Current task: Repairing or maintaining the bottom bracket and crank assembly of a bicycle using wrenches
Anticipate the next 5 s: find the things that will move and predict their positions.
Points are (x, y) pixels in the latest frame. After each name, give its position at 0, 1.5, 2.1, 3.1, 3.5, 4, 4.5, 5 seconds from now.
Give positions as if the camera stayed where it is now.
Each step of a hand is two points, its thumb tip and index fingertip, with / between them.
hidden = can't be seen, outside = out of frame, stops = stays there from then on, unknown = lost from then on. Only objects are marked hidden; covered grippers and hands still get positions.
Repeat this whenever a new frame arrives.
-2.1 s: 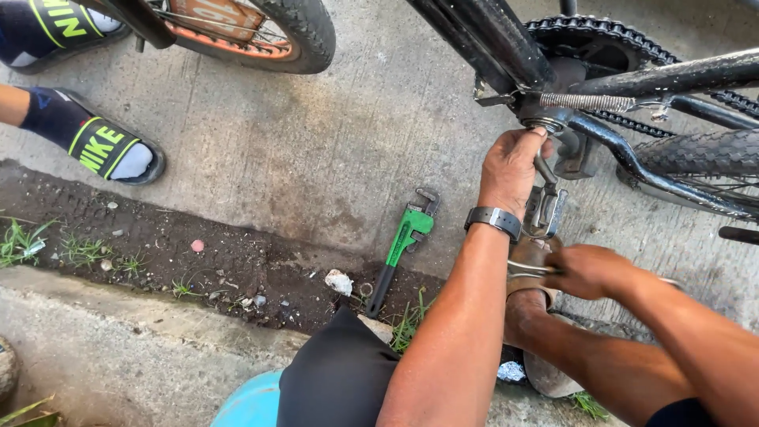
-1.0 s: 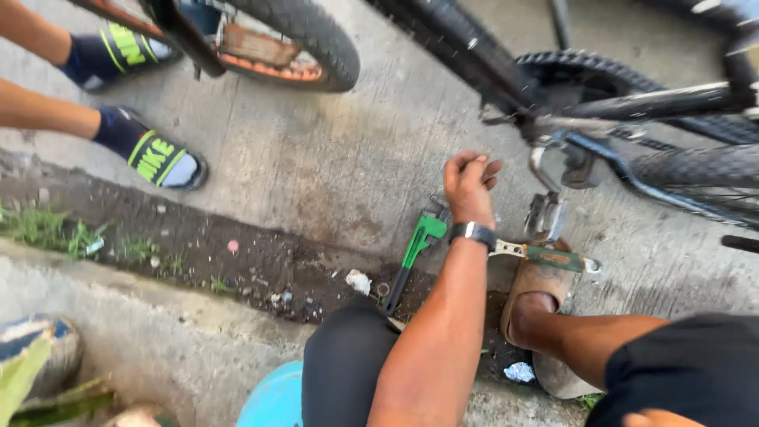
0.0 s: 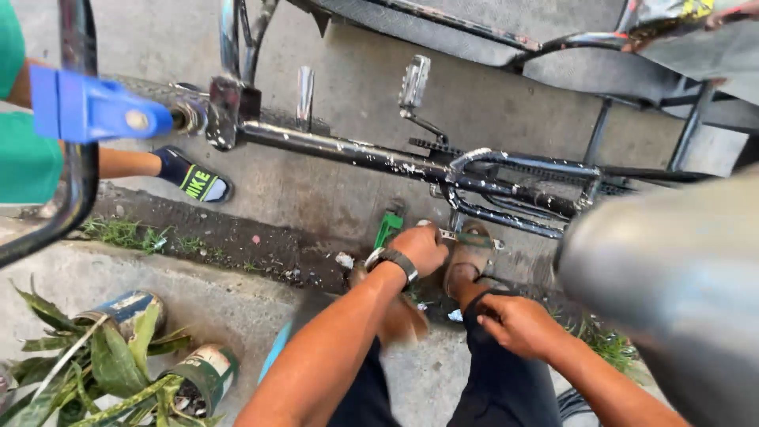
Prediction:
left hand: (441, 246)/(431, 247) (370, 239)/(373, 232) (407, 242)/(404, 223) (442, 223)/(439, 194) (410, 231)/(409, 206) (400, 232)/(401, 209) (398, 233)/(401, 212) (440, 220)/(444, 200)
right hand: (480, 322)/(486, 315) (427, 191)/(447, 191) (434, 194)/(444, 196) stops

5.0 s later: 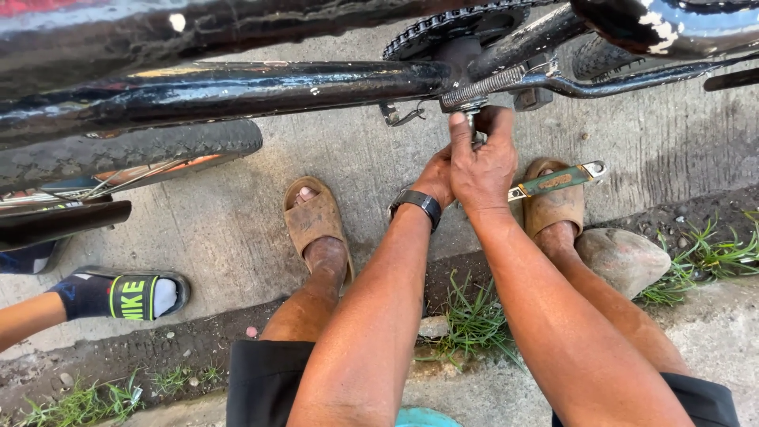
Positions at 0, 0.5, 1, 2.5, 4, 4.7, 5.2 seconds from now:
right hand: (456, 114)/(476, 118) (466, 111)/(473, 119) (457, 118)/(488, 115) (475, 113)/(475, 122) (472, 116)/(470, 124) (453, 134)/(465, 124) (456, 140)/(466, 128)

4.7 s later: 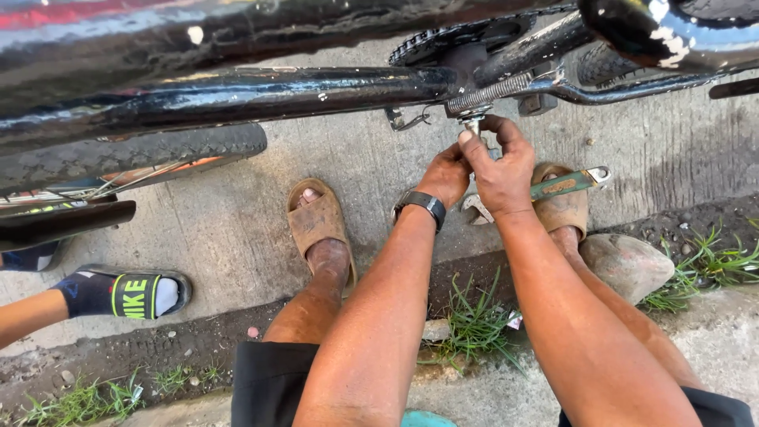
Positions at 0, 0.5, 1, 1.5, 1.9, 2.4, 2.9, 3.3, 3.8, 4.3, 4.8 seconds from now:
metal crank arm with pedal: (474, 132) (480, 136) (475, 160) (475, 160) (475, 160) (475, 160) (475, 160) (475, 160) (475, 160) (477, 156) (478, 153)
left hand: (472, 161)/(479, 147) (474, 153)/(478, 141) (474, 151)/(469, 128) (464, 120)/(459, 119) (464, 120)/(456, 122) (467, 119)/(463, 121) (451, 131)/(450, 126) (457, 128)/(448, 128) (458, 126)/(451, 128) (460, 131)/(456, 133) (452, 139)/(451, 133)
right hand: (463, 134)/(475, 123) (466, 139)/(476, 127) (488, 139)/(489, 127) (478, 110)/(484, 117) (473, 114)/(482, 118) (474, 117)/(481, 120) (479, 118)/(480, 123) (477, 117)/(480, 122) (470, 120)/(475, 125) (476, 124)/(481, 131) (464, 152)/(477, 133)

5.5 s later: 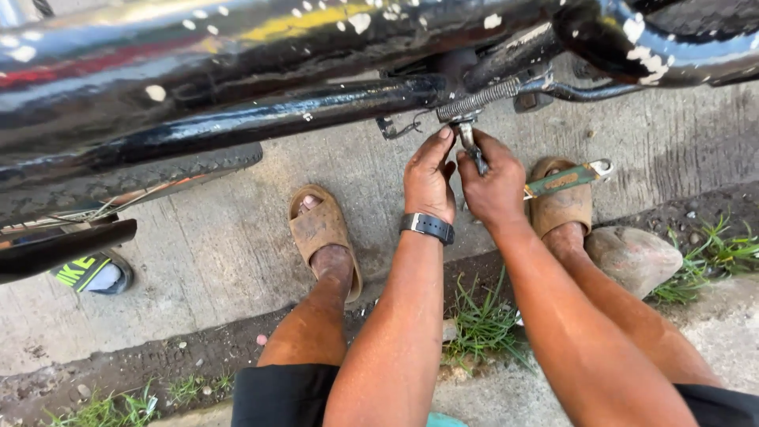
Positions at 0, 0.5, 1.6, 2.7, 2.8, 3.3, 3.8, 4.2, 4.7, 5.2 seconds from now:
bottom bracket threaded ring nut: (465, 120) (472, 117) (487, 99) (488, 114) stops
left hand: (447, 135)/(449, 129) (419, 145)/(427, 138) (569, 347)/(567, 325) (567, 320)/(562, 306) (567, 321)/(563, 304) (572, 319)/(567, 307) (574, 322)/(567, 304) stops
right hand: (461, 154)/(470, 133) (477, 114)/(473, 129) (489, 110)/(484, 113) (493, 121)/(488, 123) (490, 124)/(487, 125) (492, 125)/(493, 127) (492, 121)/(495, 125) (479, 127)/(498, 125) (490, 125)/(498, 125) (478, 127)/(494, 128)

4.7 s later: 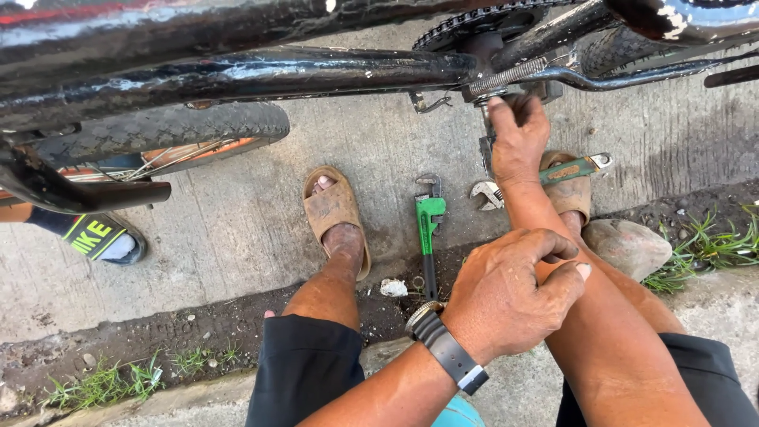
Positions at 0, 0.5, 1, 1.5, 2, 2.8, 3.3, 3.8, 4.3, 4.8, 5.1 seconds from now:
bottom bracket threaded ring nut: (491, 100) (489, 97) (491, 98) (492, 97) (490, 99) (490, 98) (489, 94) (488, 99) (408, 180) stops
left hand: (573, 271)/(565, 262) (576, 272)/(569, 262) (577, 273)/(568, 260) (577, 273)/(568, 260) (573, 273)/(562, 259) (574, 276)/(565, 264) (575, 278)/(565, 267) (577, 280)/(565, 269) (517, 242)/(506, 226) (519, 354)/(514, 311) (384, 306)/(377, 286)
right hand: (493, 105)/(500, 106) (481, 107)/(496, 109) (478, 108)/(500, 108) (483, 108)/(502, 108) (495, 108)/(489, 109) (486, 107)/(493, 107) (486, 104)/(486, 109) (494, 107)/(491, 108) (530, 128)/(534, 125) outside (670, 264)/(664, 221)

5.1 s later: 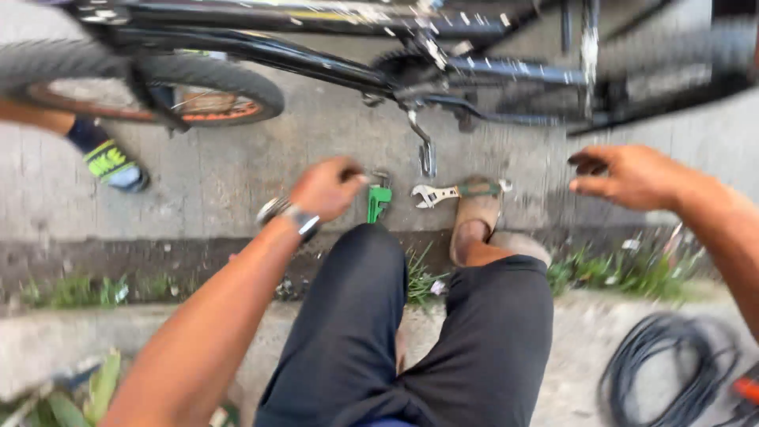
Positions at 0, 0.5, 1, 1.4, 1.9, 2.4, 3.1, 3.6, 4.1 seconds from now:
adjustable wrench with green handle: (461, 191) (461, 191) (461, 191) (479, 178) (525, 184) (470, 108) (438, 95) (443, 94) (430, 90)
metal crank arm with pedal: (419, 133) (419, 133) (432, 108) (433, 117) (432, 116) (433, 110) (426, 102) stops
bottom bracket threaded ring nut: (410, 106) (410, 106) (410, 106) (410, 106) (410, 106) (410, 106) (410, 106) (408, 82) (396, 79)
left hand: (360, 174)/(358, 166) (381, 146)/(381, 144) (432, 112)/(410, 99) (429, 112)/(417, 100) (428, 112)/(420, 102) (440, 115)/(422, 96) (447, 100)/(417, 88) (448, 95)/(416, 86) (441, 91)/(412, 84)
right hand: (583, 185)/(587, 160) (565, 188)/(568, 175) (513, 180)/(494, 158) (520, 188)/(506, 171) (565, 201)/(560, 196) (495, 116)/(486, 100) (464, 104)/(465, 104) (463, 108)/(468, 107) (445, 102)/(448, 91)

